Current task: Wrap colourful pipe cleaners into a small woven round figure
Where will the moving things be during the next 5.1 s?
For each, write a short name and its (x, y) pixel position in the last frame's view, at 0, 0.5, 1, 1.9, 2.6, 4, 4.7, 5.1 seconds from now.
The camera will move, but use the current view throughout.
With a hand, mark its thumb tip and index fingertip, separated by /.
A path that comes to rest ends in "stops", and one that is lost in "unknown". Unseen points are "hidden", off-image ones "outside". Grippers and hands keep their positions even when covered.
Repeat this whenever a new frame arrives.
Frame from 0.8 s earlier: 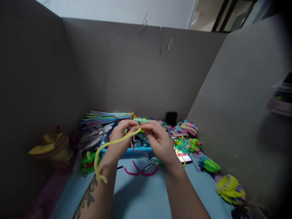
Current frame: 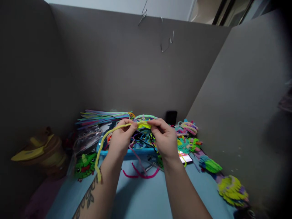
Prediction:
yellow and mint woven pipe cleaner figure: (144, 123) (142, 123) (146, 124) (157, 123) (149, 129) (144, 128) (142, 130) (144, 131)
left hand: (137, 122)/(134, 125) (136, 126)/(135, 128) (142, 132)/(142, 132) (117, 123)/(117, 120) (141, 130)/(141, 130) (135, 128)/(133, 129) (138, 131)/(135, 131) (140, 133)/(144, 133)
right hand: (151, 124)/(146, 124) (153, 125)/(157, 114) (149, 130)/(147, 130) (160, 126)/(158, 127) (152, 131)/(150, 133) (150, 132)/(149, 133) (144, 133)/(141, 134) (145, 136)/(140, 137)

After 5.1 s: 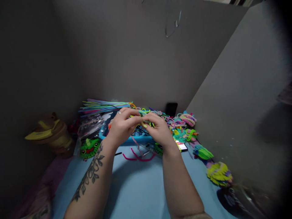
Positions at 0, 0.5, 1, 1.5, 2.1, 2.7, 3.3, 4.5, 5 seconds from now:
yellow and mint woven pipe cleaner figure: (142, 119) (143, 117) (146, 115) (142, 115) (142, 115) (144, 114) (143, 114) (146, 112) (144, 114)
left hand: (139, 120)/(143, 120) (149, 126)/(153, 130) (164, 151)/(185, 155) (140, 116)/(139, 114) (138, 115)/(133, 114) (138, 116)/(138, 113) (139, 115)/(137, 113) (140, 115)/(139, 112) (137, 112)/(135, 113)
right hand: (143, 123)/(139, 124) (142, 122)/(139, 123) (147, 116)/(146, 117) (144, 120)/(139, 118) (144, 119)/(144, 113) (145, 119)/(145, 117) (145, 119)/(144, 119) (146, 117)/(145, 119) (147, 118)/(147, 121)

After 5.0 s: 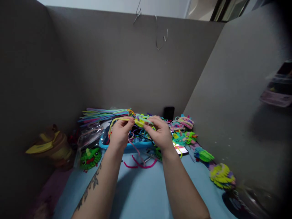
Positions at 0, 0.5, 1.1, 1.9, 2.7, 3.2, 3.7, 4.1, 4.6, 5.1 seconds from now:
left hand: (135, 119)/(133, 120) (137, 121)/(134, 122) (140, 126)/(139, 125) (140, 128)/(133, 124) (125, 117)/(123, 114) (129, 124)/(131, 122) (132, 126)/(136, 127) (132, 125)/(132, 125) (132, 126)/(130, 126) (128, 120)/(126, 115)
right hand: (145, 125)/(145, 127) (148, 125)/(149, 126) (147, 125)/(146, 125) (145, 127)/(145, 127) (148, 125)/(146, 125) (148, 125)/(147, 125) (144, 128)/(142, 129) (143, 128)/(138, 126) (142, 129)/(136, 125) (143, 126)/(137, 122)

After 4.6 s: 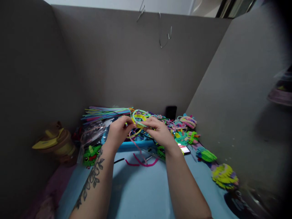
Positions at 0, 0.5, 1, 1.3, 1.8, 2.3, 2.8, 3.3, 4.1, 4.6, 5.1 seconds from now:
left hand: (134, 124)/(132, 124) (130, 118)/(128, 114) (132, 122)/(132, 122) (134, 122)/(136, 120) (149, 133)/(155, 136) (136, 123)/(137, 121) (135, 119)/(134, 117) (136, 125)/(137, 124) (140, 126)/(142, 123) (135, 119)/(131, 121) (135, 120)/(128, 120)
right hand: (144, 128)/(137, 123) (145, 125)/(139, 120) (142, 127)/(134, 122) (142, 125)/(137, 120) (143, 125)/(138, 121) (146, 121)/(143, 118) (143, 124)/(140, 124) (144, 125)/(143, 126) (145, 123)/(144, 125) (146, 122)/(145, 124) (144, 123)/(143, 119)

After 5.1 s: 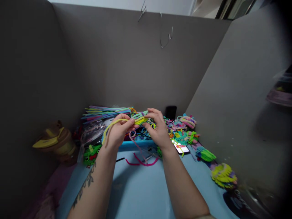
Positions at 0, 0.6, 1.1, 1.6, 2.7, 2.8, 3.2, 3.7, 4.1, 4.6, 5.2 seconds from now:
left hand: (136, 120)/(129, 119) (137, 121)/(130, 120) (135, 120)/(129, 118) (143, 122)/(140, 113) (137, 120)/(136, 114) (136, 121)/(136, 115) (135, 119)/(133, 113) (134, 120)/(132, 122) (136, 123)/(135, 124) (139, 127)/(138, 129) (136, 119)/(134, 121)
right hand: (145, 123)/(145, 118) (144, 125)/(145, 124) (146, 121)/(145, 124) (145, 121)/(141, 123) (142, 125)/(138, 128) (141, 126)/(137, 129) (146, 126)/(142, 127) (151, 120)/(149, 122) (147, 122)/(145, 121) (146, 124)/(146, 128) (149, 123)/(147, 125)

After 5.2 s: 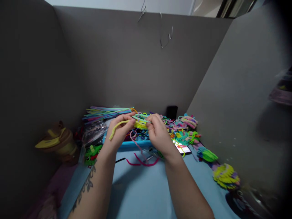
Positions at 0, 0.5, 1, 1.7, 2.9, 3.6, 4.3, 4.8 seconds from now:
yellow and mint woven pipe cleaner figure: (141, 122) (138, 120) (142, 117) (146, 116) (138, 122) stops
left hand: (135, 119)/(134, 121) (133, 118)/(130, 120) (124, 112)/(124, 113) (132, 123)/(132, 121) (134, 126)/(131, 119) (131, 121)/(130, 117) (132, 125)/(132, 119) (135, 123)/(136, 123)
right hand: (149, 123)/(146, 125) (143, 125)/(142, 126) (145, 124)/(143, 125) (149, 121)/(148, 123) (144, 126)/(141, 127) (139, 127)/(137, 130) (141, 126)/(140, 128) (141, 126)/(139, 128)

